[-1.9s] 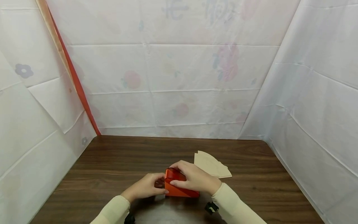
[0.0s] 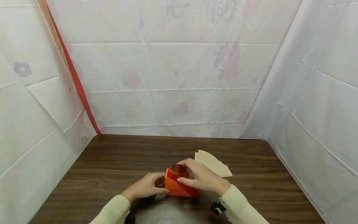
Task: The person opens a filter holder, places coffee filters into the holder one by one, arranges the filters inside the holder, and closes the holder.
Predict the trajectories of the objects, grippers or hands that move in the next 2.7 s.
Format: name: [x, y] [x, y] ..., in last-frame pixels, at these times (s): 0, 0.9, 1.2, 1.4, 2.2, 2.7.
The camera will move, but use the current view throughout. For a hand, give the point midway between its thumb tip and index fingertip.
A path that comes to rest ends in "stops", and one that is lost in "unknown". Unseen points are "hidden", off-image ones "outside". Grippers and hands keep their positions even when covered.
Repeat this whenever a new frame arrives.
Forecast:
right hand: [172, 175] [186, 174] [189, 174] [192, 173] [202, 175] [208, 177]

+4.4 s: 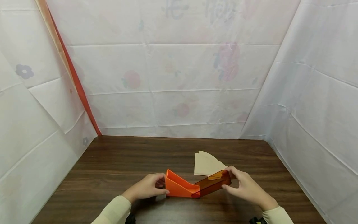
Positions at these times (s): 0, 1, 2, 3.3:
right hand: [218, 181] [218, 182] [221, 179] [211, 165]

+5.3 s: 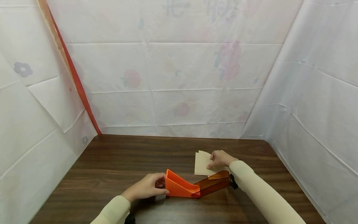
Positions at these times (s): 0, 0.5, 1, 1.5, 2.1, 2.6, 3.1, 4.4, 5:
right hand: [205, 165] [205, 165] [204, 165] [204, 164] [205, 161] [205, 160] [205, 158] [204, 156] [204, 155]

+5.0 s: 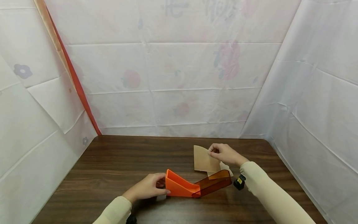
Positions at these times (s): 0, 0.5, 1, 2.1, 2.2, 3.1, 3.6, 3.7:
brown paper coffee filter: [206, 160] [206, 158] [205, 155] [198, 157] [198, 159] [192, 168] [189, 170] [188, 171]
right hand: [204, 155] [205, 154] [205, 151] [200, 154] [200, 155] [193, 163] [189, 167] [188, 168]

